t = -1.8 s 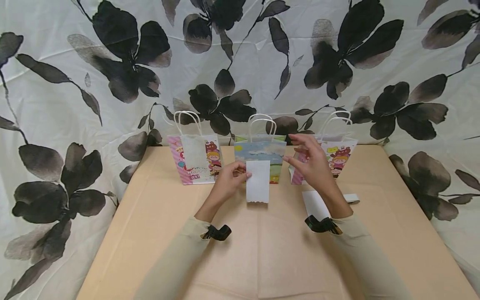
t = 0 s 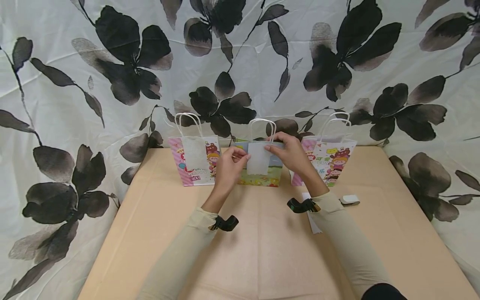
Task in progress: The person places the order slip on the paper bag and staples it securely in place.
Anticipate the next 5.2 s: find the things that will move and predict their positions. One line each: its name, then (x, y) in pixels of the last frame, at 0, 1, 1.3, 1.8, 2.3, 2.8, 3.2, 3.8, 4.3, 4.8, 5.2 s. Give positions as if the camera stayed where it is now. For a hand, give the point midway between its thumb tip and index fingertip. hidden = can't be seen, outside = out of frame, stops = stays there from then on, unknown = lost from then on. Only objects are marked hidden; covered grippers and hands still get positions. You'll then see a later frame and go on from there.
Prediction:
left hand: (246, 154) (250, 146) stops
right hand: (265, 144) (265, 146) (265, 146) (265, 146) (265, 146) (269, 145) (283, 145) (308, 165) (327, 179) (340, 188) (346, 196)

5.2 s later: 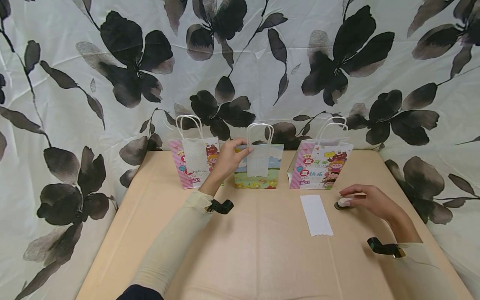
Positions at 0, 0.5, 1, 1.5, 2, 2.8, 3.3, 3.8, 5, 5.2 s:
small white stapler: (346, 203) (346, 204) (345, 202) (339, 191) (330, 178) (317, 162) (306, 147) (296, 135) (264, 132) (262, 135)
right hand: (343, 198) (346, 204) (345, 204) (338, 193) (329, 178) (318, 161) (308, 145) (297, 131) (264, 127) (261, 131)

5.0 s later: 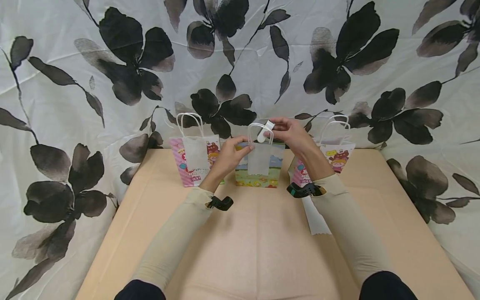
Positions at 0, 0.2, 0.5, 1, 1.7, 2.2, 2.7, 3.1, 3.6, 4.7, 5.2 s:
small white stapler: (265, 132) (263, 134) (261, 136) (261, 138) (260, 144) (260, 146) (261, 145) (261, 144) (261, 144) (259, 143) (260, 136)
right hand: (266, 126) (262, 130) (261, 131) (259, 133) (260, 144) (258, 147) (259, 147) (259, 145) (259, 145) (259, 144) (258, 137)

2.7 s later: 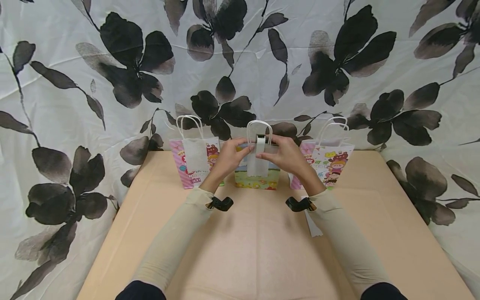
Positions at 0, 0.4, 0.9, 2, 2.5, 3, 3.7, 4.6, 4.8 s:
small white stapler: (260, 146) (261, 145) (261, 145) (259, 144) (260, 137) (268, 132) (296, 136) (334, 173) (338, 179)
left hand: (253, 146) (252, 145) (253, 145) (252, 145) (252, 145) (251, 146) (251, 145) (242, 141) (240, 143)
right hand: (258, 148) (259, 146) (259, 146) (259, 145) (258, 138) (267, 133) (295, 136) (330, 174) (336, 180)

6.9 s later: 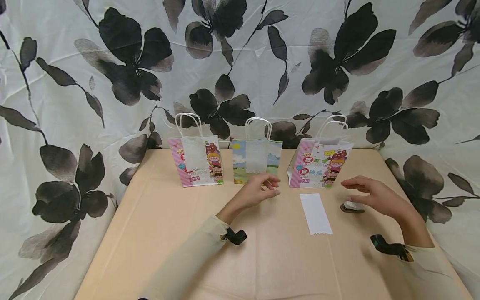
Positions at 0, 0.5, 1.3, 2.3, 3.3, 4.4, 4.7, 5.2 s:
white paper order slip: (316, 213) (316, 213) (316, 213) (317, 214) (317, 214) (317, 214) (317, 207) (320, 183)
left hand: (279, 188) (289, 194) (304, 199) (304, 199) (304, 201) (307, 197) (310, 195) (311, 171)
right hand: (345, 191) (354, 162) (354, 140) (351, 141) (348, 141) (350, 141) (349, 140) (342, 144)

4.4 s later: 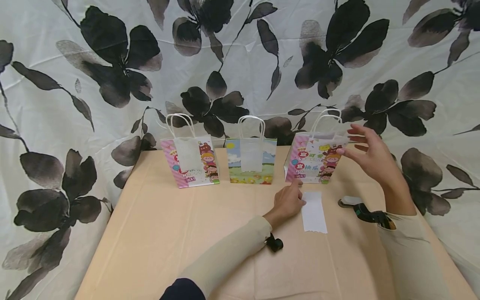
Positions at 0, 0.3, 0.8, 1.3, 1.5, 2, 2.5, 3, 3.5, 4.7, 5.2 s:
white paper order slip: (313, 212) (312, 205) (315, 181) (317, 170) (318, 171) (318, 170) (316, 163) stops
pink cartoon paper bag: (316, 159) (315, 159) (317, 158) (320, 164) (320, 165) (320, 164) (321, 168) (321, 170) stops
left hand: (304, 194) (307, 192) (307, 168) (312, 156) (312, 154) (312, 153) (309, 151) (314, 146) (317, 150) stops
right hand: (346, 136) (344, 136) (337, 140) (329, 146) (329, 148) (328, 148) (330, 151) (332, 153) (334, 153) (350, 166) (353, 189)

